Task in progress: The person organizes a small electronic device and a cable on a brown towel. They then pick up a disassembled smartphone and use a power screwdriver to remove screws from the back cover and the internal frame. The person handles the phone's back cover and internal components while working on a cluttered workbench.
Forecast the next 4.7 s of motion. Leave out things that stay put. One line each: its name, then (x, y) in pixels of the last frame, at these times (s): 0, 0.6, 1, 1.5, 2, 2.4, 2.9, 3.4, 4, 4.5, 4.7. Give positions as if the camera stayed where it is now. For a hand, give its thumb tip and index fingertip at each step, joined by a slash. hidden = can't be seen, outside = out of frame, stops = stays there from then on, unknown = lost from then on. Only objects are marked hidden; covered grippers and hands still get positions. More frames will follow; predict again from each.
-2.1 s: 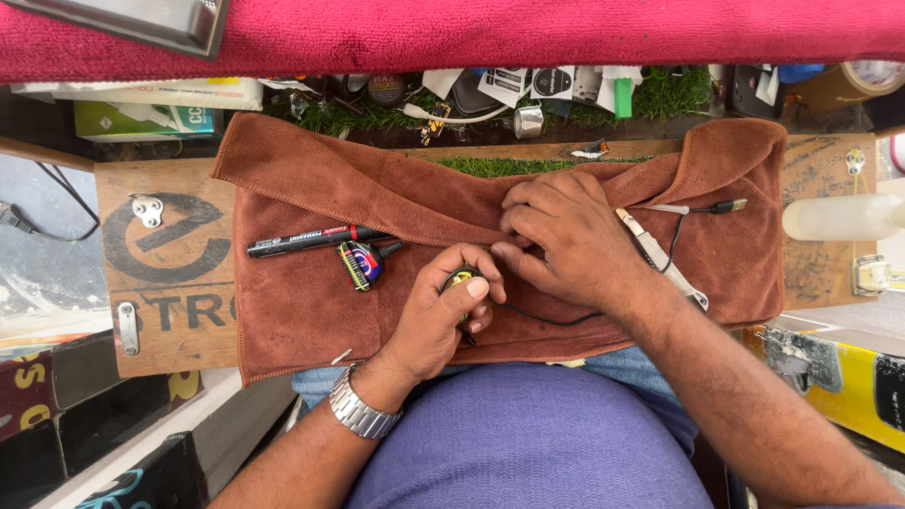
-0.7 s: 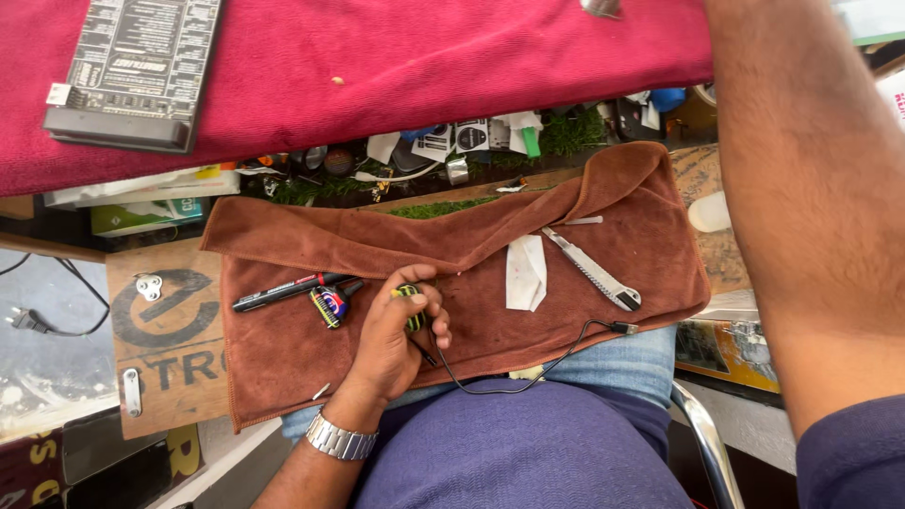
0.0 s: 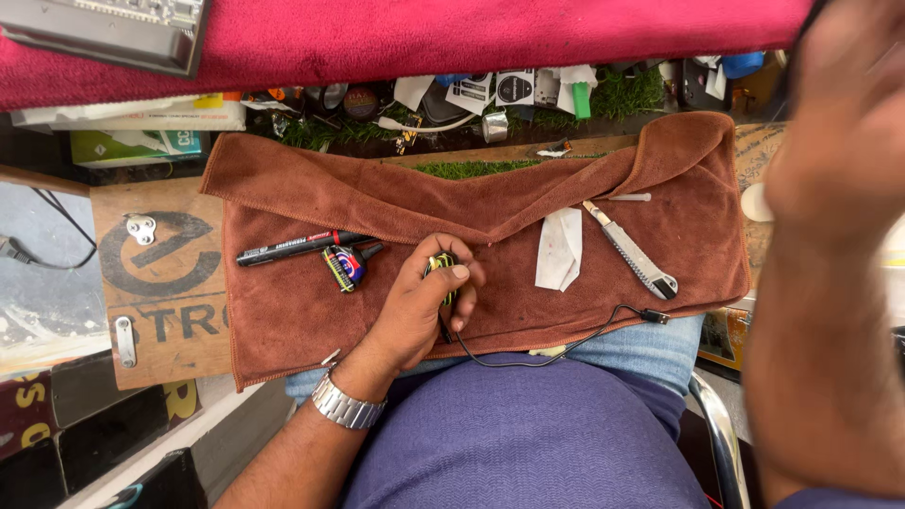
round watch body wrapped in green bands: (443, 279) (438, 283) (423, 285) (447, 277) (445, 274) (431, 271) (426, 261) (421, 248) stops
black USB cable: (544, 362) (540, 376) (505, 377) (516, 379) (509, 380) (542, 317) (522, 259) (487, 354) (506, 309) (498, 349) (531, 310)
long black watch strap with holes: (799, 57) (507, 177) (491, 224) stops
short black watch strap with buckle: hidden (497, 187) (496, 259) stops
brown towel: (481, 262) (489, 244) (497, 242) stops
left hand: (461, 270)/(464, 261) (453, 276)/(452, 269) (409, 249)/(436, 264) (438, 262)/(448, 239) (470, 279)/(449, 244) (462, 280)/(439, 233) (452, 265)/(433, 216) (426, 270)/(472, 248) (457, 313)/(464, 233) (471, 320)/(483, 322) (469, 353)/(498, 318)
right hand: (811, 92)/(846, 52) (508, 186)/(507, 179) (495, 314)/(510, 250) (502, 317)/(495, 295) (492, 340)/(494, 344) (505, 315)/(510, 322) (527, 294)/(529, 304) (506, 374)/(506, 365) (545, 310)/(545, 320) (522, 326)/(519, 322) (570, 272)/(560, 277)

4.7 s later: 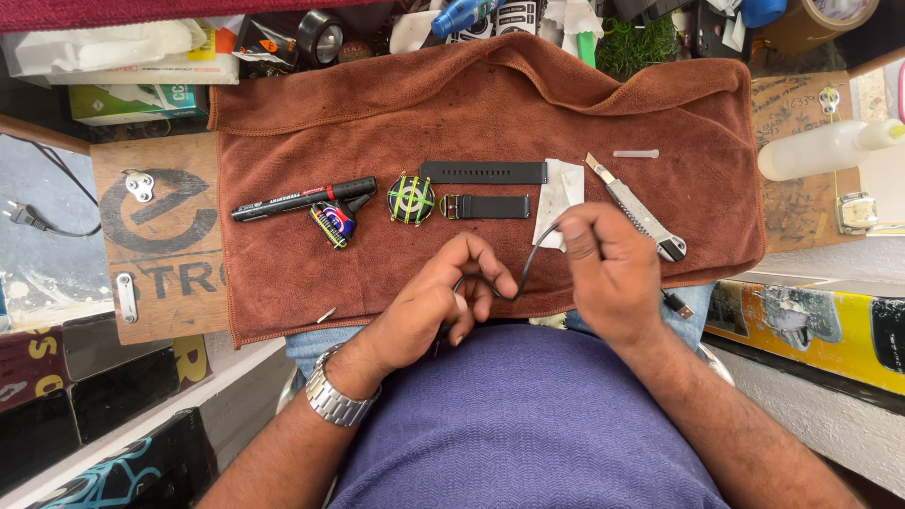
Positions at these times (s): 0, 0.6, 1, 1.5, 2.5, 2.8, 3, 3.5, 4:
black USB cable: (527, 264) (544, 281) (505, 297) (501, 245) (473, 300) (491, 286) (480, 277) (474, 246) (454, 263)
left hand: (462, 307)/(493, 273) (483, 272)/(495, 259) (477, 260)/(482, 274) (495, 269)/(513, 233) (440, 234)/(470, 236) (482, 260)/(517, 258) (475, 257)/(517, 243) (400, 210)/(435, 211) (401, 223)/(438, 218)
right hand: (568, 224)/(559, 232) (637, 221)/(614, 226) (526, 254)/(528, 267) (526, 239)/(530, 258) (503, 321)/(502, 312) (498, 290)/(508, 275) (503, 270)/(516, 263) (508, 306)/(519, 277) (523, 278)/(516, 263)

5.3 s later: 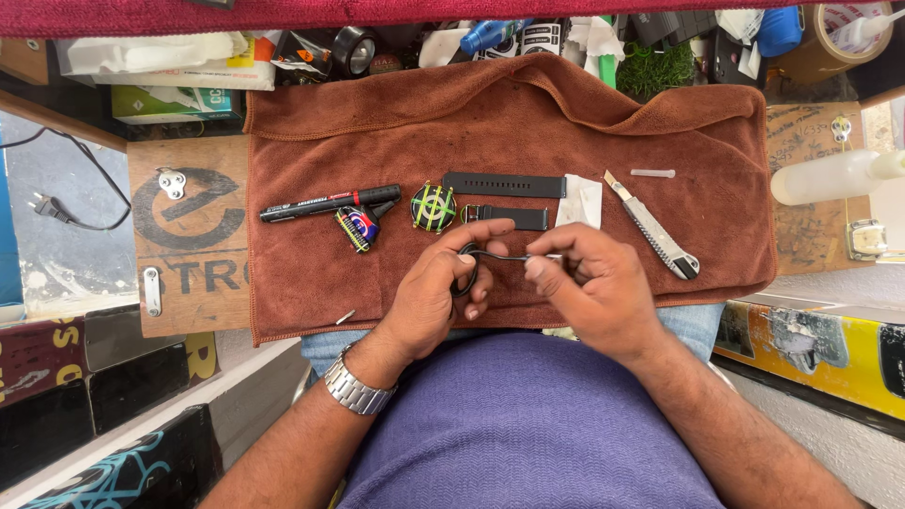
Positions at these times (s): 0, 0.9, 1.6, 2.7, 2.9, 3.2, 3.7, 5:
black USB cable: (474, 262) (471, 264) (497, 295) (427, 246) (428, 245) (433, 240) hidden hidden
long black watch strap with holes: (503, 185) (503, 185) (503, 185) (503, 185) (491, 185) (491, 189) (446, 253) (420, 244)
short black watch strap with buckle: (506, 218) (506, 218) (506, 218) (494, 186) (489, 185) (497, 192) (447, 244) (421, 233)
left hand: (467, 261)/(505, 227) (496, 276)/(495, 230) (512, 315)/(517, 229) (412, 209)/(452, 201) (412, 209)/(450, 190) (413, 210)/(449, 190) (402, 230)/(465, 212) (428, 221)/(437, 220)
right hand: (532, 268)/(531, 253) (515, 287)/(507, 266) (519, 292)/(514, 278) (504, 194)/(504, 178) (498, 199)/(501, 180) (505, 211)/(513, 201) (447, 252)/(455, 247) (472, 222)/(472, 208)

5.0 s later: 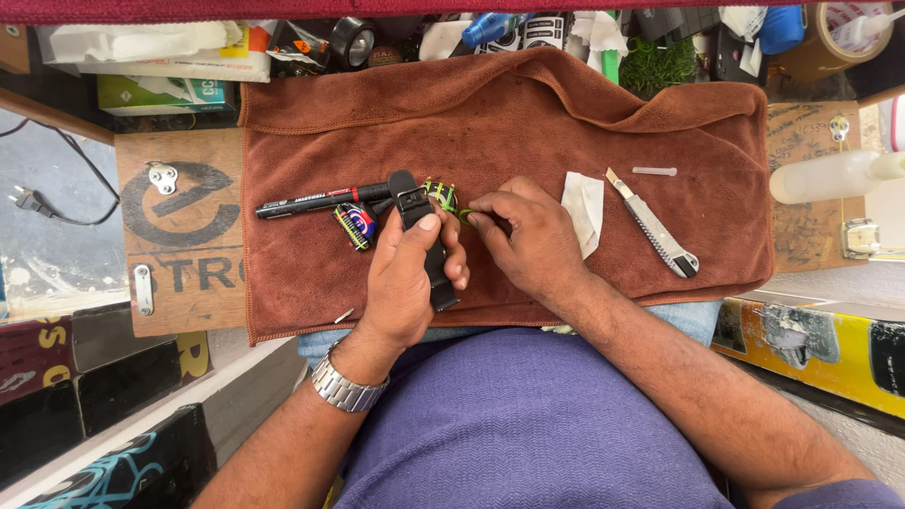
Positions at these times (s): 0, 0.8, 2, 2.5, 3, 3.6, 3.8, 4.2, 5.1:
long black watch strap with holes: (421, 240) (476, 236) (458, 232) (453, 258) (438, 235) (481, 279) (501, 294) (503, 301) (527, 281)
short black watch strap with buckle: (423, 229) (480, 242) (473, 232) (457, 264) (440, 247) (485, 283) (504, 297) (506, 304) (530, 284)
green rubber band: (464, 212) (487, 262) (479, 319) (508, 230) (495, 253) (541, 257) (523, 275) (489, 283) (516, 236)
left hand: (429, 217)/(438, 216) (496, 257)/(501, 248) (466, 244)/(488, 237) (462, 266)/(480, 249) (475, 246)/(477, 254) (499, 318)/(479, 194) (512, 331)/(491, 188) (501, 328)/(493, 199) (499, 305)/(529, 227)
right hand: (474, 218)/(474, 204) (495, 263)/(490, 258) (483, 317)/(488, 313) (514, 239)/(512, 232) (521, 245)/(505, 252) (511, 322)/(520, 206) (502, 320)/(499, 240) (496, 324)/(469, 263) (503, 308)/(499, 225)

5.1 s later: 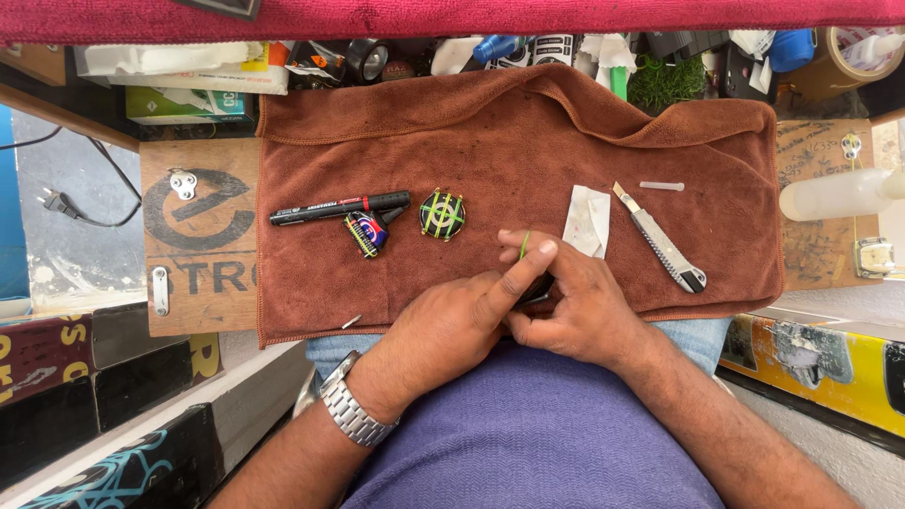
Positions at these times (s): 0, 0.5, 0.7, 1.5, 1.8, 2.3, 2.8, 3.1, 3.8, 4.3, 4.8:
round watch body wrapped in green bands: (441, 215) (441, 215) (441, 215) (441, 215) (441, 215) (441, 215) (446, 209) (493, 239) (518, 279) (524, 287) (511, 285)
black USB cable: hidden (472, 227) (473, 226) (504, 284) (505, 281) (506, 277) (510, 279) (522, 271) (532, 291) (540, 306) (530, 304)
long black watch strap with holes: (534, 291) (450, 239) (449, 226) (518, 279) (513, 279) (505, 281) (495, 282) (512, 273) (470, 284) (548, 310) (539, 305)
short black watch strap with buckle: (537, 294) (451, 243) (456, 226) (518, 281) (513, 283) (506, 285) (491, 283) (512, 276) (526, 298) (537, 313) (533, 309)
green rubber band: (525, 246) (511, 257) (515, 262) (571, 262) (545, 258) (529, 245) (517, 254) (529, 243) (519, 263) (536, 289) (522, 291)
left hand: (506, 314)/(537, 238) (479, 249)/(488, 231) (458, 221)/(473, 212) (521, 292)/(528, 275) (507, 298)/(517, 268) (503, 297)/(506, 270) (454, 232)/(425, 186) (491, 254)/(475, 219) (514, 283)/(501, 257) (521, 299)/(535, 254) (507, 294)/(520, 256)
right hand: (510, 317)/(507, 235) (564, 298)/(567, 295) (595, 320)/(590, 312) (546, 326)/(555, 190) (512, 297)/(540, 201) (517, 275)/(515, 210) (510, 286)/(502, 227) (510, 285)/(520, 207) (513, 315)/(495, 250) (553, 244)/(523, 270) (555, 252)/(509, 263)

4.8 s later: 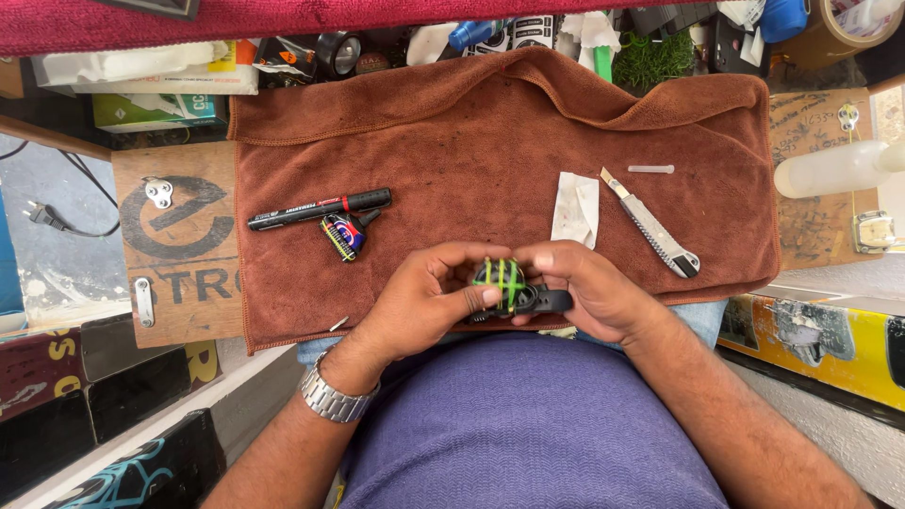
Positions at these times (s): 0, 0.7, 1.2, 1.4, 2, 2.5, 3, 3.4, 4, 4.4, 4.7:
round watch body wrapped in green bands: (498, 284) (492, 256) (482, 238) (480, 239) (480, 237) (482, 237) (496, 248) (496, 249) (501, 251) (504, 257) (489, 241)
black USB cable: (520, 301) (497, 285) (507, 259) (502, 264) (501, 253) (496, 260) (510, 239) (512, 243) (515, 243) (518, 239) (511, 251)
long black watch strap with holes: (529, 303) (526, 274) (527, 250) (517, 261) (512, 246) (506, 241) (516, 236) (515, 243) (521, 244) (527, 245) (504, 234)
short black watch strap with buckle: (523, 307) (520, 278) (521, 256) (512, 265) (517, 248) (509, 244) (519, 241) (519, 245) (523, 247) (530, 249) (507, 239)
green rubber band: (512, 288) (506, 268) (504, 253) (497, 258) (495, 245) (498, 245) (512, 253) (513, 259) (509, 256) stops
left hand: (496, 293)/(509, 253) (488, 262)/(493, 229) (474, 242)/(474, 219) (475, 243)/(474, 221) (480, 247)/(463, 232) (475, 249)/(463, 245) (496, 267)/(502, 223) (496, 272)/(500, 224) (501, 276)/(500, 229) (504, 279)/(501, 232) (485, 261)/(487, 217)
right hand: (543, 248)/(499, 260) (552, 230)/(507, 243) (520, 267)/(513, 231) (511, 272)/(508, 243) (515, 256)/(510, 226) (516, 251)/(508, 225) (512, 271)/(502, 225) (514, 276)/(506, 231) (518, 260)/(509, 235) (518, 254)/(511, 238) (506, 278)/(514, 229)

